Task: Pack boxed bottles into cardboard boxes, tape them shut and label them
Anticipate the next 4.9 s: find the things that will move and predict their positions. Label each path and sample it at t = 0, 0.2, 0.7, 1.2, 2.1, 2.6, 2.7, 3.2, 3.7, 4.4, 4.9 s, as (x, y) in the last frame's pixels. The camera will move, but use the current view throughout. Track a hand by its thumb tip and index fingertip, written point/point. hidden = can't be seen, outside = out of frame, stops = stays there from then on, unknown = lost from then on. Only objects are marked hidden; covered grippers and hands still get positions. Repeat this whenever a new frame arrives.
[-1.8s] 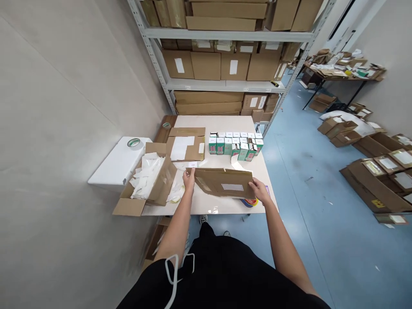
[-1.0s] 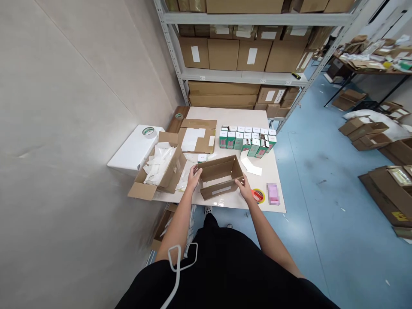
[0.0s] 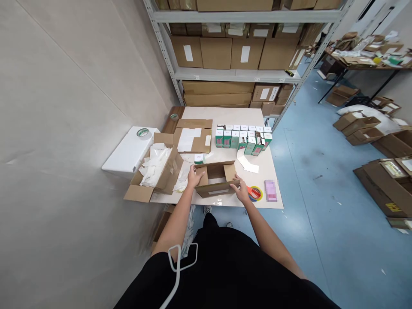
small brown cardboard shipping box: (216, 179) (215, 180) (216, 181) (215, 180) (217, 178) (216, 179) (216, 180) (217, 181) (215, 183) (229, 179) (230, 180)
orange and blue tape dispenser: (254, 193) (254, 193) (254, 193) (254, 193) (254, 191) (258, 192) (261, 190) (257, 169) (243, 170) (252, 172) (258, 175)
left hand: (204, 172)/(198, 165) (202, 174)/(199, 167) (196, 173)/(200, 175) (206, 177)/(197, 170) (206, 173)/(199, 170) (205, 174)/(199, 170) (205, 174)/(199, 170) (205, 175)/(199, 170) (204, 176)/(199, 171) (221, 169)/(214, 163) (221, 171)/(214, 165)
right hand: (231, 184)/(233, 179) (231, 183)/(233, 177) (231, 182)/(240, 173) (230, 181)/(235, 173) (246, 200)/(248, 195) (253, 195)/(254, 194) (257, 194)/(258, 192) (255, 176)/(255, 173) (240, 174)/(243, 173) (249, 178)/(253, 177) (254, 181)/(258, 181)

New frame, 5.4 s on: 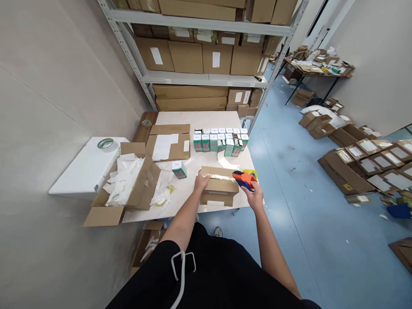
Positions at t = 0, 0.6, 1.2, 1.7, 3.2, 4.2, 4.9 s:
orange and blue tape dispenser: (245, 179) (228, 182) (225, 186) (225, 186) (213, 182) (212, 180) (214, 182)
left hand: (210, 177)/(202, 172) (207, 180)/(198, 175) (210, 178)/(210, 180) (217, 173)/(218, 181) (193, 181)/(191, 182) (198, 186)/(194, 182) (203, 191)/(201, 178)
right hand: (242, 186)/(246, 186) (228, 189)/(230, 187) (224, 193)/(225, 190) (225, 193)/(225, 188) (212, 178)/(214, 180) (210, 175)/(213, 178) (211, 178)/(219, 179)

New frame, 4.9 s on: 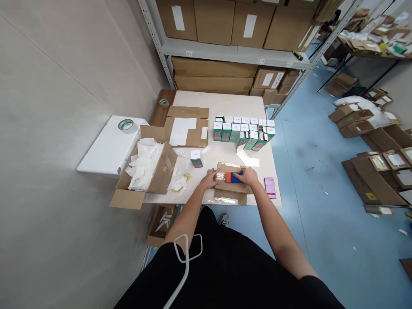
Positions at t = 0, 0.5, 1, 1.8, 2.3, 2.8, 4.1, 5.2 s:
orange and blue tape dispenser: (234, 178) (233, 178) (237, 177) (266, 183) (275, 184) (272, 183) (259, 188) (261, 193)
right hand: (232, 173)/(239, 175) (231, 174)/(239, 176) (235, 173)/(244, 173) (265, 178)/(273, 180) (273, 179)/(282, 183) (270, 180)/(278, 181) (255, 189)/(256, 190) (246, 178)/(248, 183)

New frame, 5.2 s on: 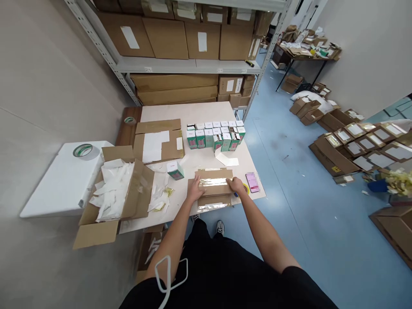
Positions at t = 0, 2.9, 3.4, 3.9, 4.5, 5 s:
left hand: (206, 188)/(199, 175) (198, 190)/(195, 187) (182, 180)/(186, 179) (181, 187)/(181, 183) (205, 207)/(197, 191) (206, 197)/(203, 198)
right hand: (228, 179)/(231, 183) (229, 190)/(226, 185) (236, 179)/(234, 176) (235, 183)/(234, 180) (221, 199)/(222, 186) (233, 183)/(235, 175)

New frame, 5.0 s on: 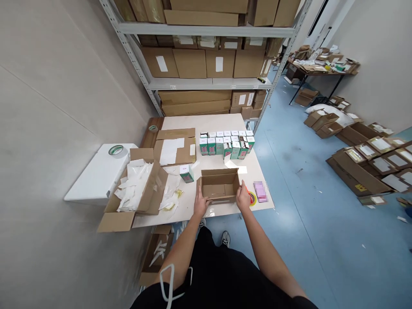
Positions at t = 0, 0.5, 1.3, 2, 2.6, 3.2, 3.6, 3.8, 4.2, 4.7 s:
small brown cardboard shipping box: (220, 186) (214, 185) (178, 208) (164, 225) (169, 224) (167, 219) (163, 218) (166, 213) (177, 202) (202, 200)
white packing paper strips: hidden hidden hidden hidden hidden (140, 203) (126, 207) (159, 209) (188, 203) (204, 204)
left hand: (212, 199)/(210, 200) (205, 203)/(203, 205) (177, 229)/(174, 231) (166, 246)/(164, 250) (174, 242)/(172, 244) (172, 237)/(171, 240) (170, 237)/(168, 239) (172, 233)/(169, 235) (178, 223)/(177, 225) (195, 216)/(193, 217)
right hand: (239, 189)/(242, 181) (237, 186)/(235, 192) (195, 185)/(196, 176) (138, 204)/(132, 201) (132, 209)/(125, 207) (117, 201)/(121, 201) (116, 200)/(119, 203) (147, 210)/(143, 210) (164, 197)/(160, 192) (206, 192)/(206, 182)

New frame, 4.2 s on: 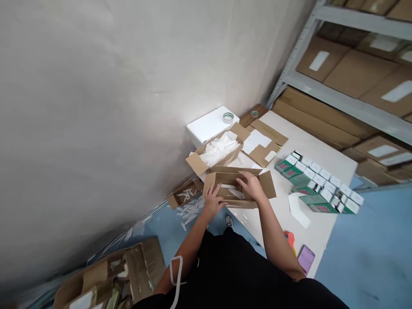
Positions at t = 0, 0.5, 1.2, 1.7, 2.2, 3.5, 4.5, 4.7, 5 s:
small brown cardboard shipping box: (236, 187) (252, 206) (271, 207) (273, 210) (273, 210) (273, 210) (272, 212) (273, 213) (274, 208)
green and white boxed bottle: (256, 171) (256, 171) (256, 171) (255, 170) (250, 167) (271, 179) (283, 215) (283, 215) (276, 214)
white packing paper strips: (235, 192) (244, 205) (264, 198) (268, 203) stops
left hand: (226, 203)/(224, 203) (237, 210)/(236, 209) (256, 212)/(258, 205) (251, 178)/(254, 171) (251, 166)/(248, 160) (260, 169)/(259, 161) (261, 215)/(262, 197) (261, 220)/(260, 204) (260, 215)/(259, 215)
right hand: (238, 179)/(236, 172) (270, 211)/(275, 202) (287, 212)/(289, 202) (263, 182)/(266, 176) (255, 165)/(254, 163) (284, 190)/(291, 185) (306, 227)/(307, 217) (300, 227)/(299, 218) (285, 220)/(284, 210)

